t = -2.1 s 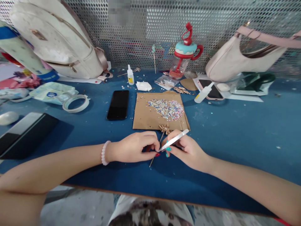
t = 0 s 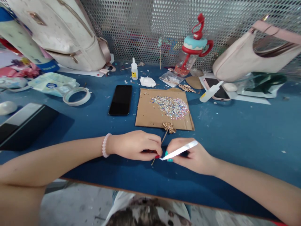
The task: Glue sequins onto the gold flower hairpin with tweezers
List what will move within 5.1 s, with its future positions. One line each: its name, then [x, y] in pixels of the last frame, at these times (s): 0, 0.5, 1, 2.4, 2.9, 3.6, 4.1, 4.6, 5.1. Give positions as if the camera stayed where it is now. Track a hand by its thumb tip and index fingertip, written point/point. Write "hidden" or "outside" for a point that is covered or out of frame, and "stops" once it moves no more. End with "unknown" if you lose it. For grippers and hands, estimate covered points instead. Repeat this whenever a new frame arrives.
silver metal tweezers: [180, 151] [180, 151] [194, 169] [186, 183] [184, 185] [183, 186] stops
left hand: [156, 155]/[159, 159] [156, 156]/[159, 160] [161, 153]/[160, 156] [160, 158]/[162, 165] stops
right hand: [168, 157]/[167, 157] [169, 158]/[168, 159] [179, 163]/[173, 165] [175, 165]/[175, 173] [172, 172]/[173, 175] [172, 173]/[172, 175] [171, 173]/[172, 175] [172, 172]/[172, 175] [171, 169]/[173, 174]

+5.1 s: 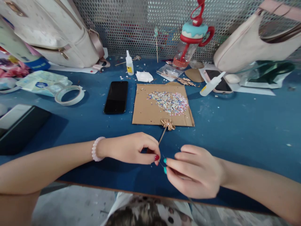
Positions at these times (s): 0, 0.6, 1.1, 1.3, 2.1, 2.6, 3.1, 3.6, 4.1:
silver metal tweezers: [182, 187] [181, 186] [182, 185] [192, 182] [192, 166] [190, 166] [190, 168] stops
right hand: [170, 169]/[172, 174] [170, 168]/[171, 172] [170, 166]/[171, 171] [173, 163]/[170, 167] [178, 166]/[171, 169] [176, 166]/[169, 168] [176, 167]/[170, 169] stops

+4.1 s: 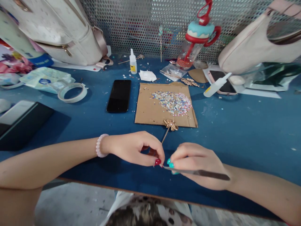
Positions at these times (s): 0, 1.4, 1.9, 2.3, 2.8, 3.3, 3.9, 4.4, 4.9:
silver metal tweezers: [196, 172] [197, 188] [196, 191] [197, 188] [185, 164] [180, 163] [180, 162] [180, 162] [181, 147]
left hand: [159, 163]/[161, 169] [159, 165]/[161, 172] [158, 166]/[160, 172] [160, 167]/[160, 170] [156, 166]/[160, 171] [155, 170]/[159, 176] [155, 170]/[159, 175] [155, 168]/[158, 173] [156, 158]/[157, 163]
right hand: [180, 171]/[173, 172] [177, 172]/[171, 176] [174, 173]/[169, 175] [177, 172]/[171, 175] [171, 168]/[167, 170] [169, 170]/[165, 172] [168, 168]/[165, 171] [168, 167]/[164, 170] [170, 160]/[169, 157]

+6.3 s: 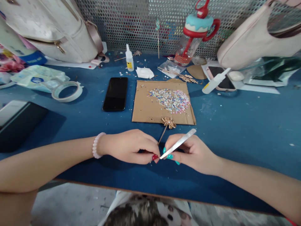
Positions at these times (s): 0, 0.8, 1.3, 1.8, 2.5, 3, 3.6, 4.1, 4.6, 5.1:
silver metal tweezers: [179, 144] [178, 145] [178, 146] [178, 145] [189, 151] [187, 153] [187, 153] [186, 152] stops
left hand: [153, 157]/[157, 165] [153, 158]/[157, 166] [154, 157]/[157, 164] [153, 157]/[157, 164] [157, 149]/[154, 156] [157, 154]/[158, 158] [155, 155]/[157, 159] [153, 153]/[157, 158] stops
right hand: [166, 158]/[167, 154] [167, 157]/[166, 154] [167, 157]/[165, 155] [167, 157]/[165, 155] [173, 153]/[171, 155] [171, 154]/[168, 157] [171, 155]/[168, 157] [170, 155]/[167, 158] [170, 154]/[167, 156] [170, 151]/[166, 156]

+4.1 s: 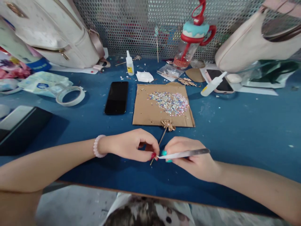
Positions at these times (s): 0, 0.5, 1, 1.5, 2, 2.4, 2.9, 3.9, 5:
silver metal tweezers: [183, 154] [181, 153] [182, 153] [185, 154] [189, 157] [188, 154] [189, 153] [190, 155] [192, 165]
left hand: [153, 156]/[157, 160] [152, 156]/[156, 158] [153, 157]/[157, 158] [159, 157]/[158, 156] [164, 150]/[159, 149] [165, 150]/[160, 151] [165, 148]/[158, 152] [161, 152]/[159, 152] [160, 155]/[158, 155]
right hand: [168, 157]/[166, 160] [169, 156]/[165, 158] [169, 153]/[165, 158] [171, 155]/[167, 158] [172, 152]/[168, 153] [173, 150]/[169, 152] [173, 150]/[169, 153] [173, 152]/[169, 154] [177, 161]/[170, 161]

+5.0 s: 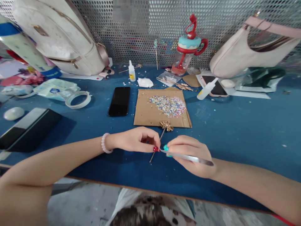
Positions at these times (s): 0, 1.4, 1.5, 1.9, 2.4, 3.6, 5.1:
silver metal tweezers: [186, 158] [185, 169] [185, 169] [184, 163] [185, 159] stops

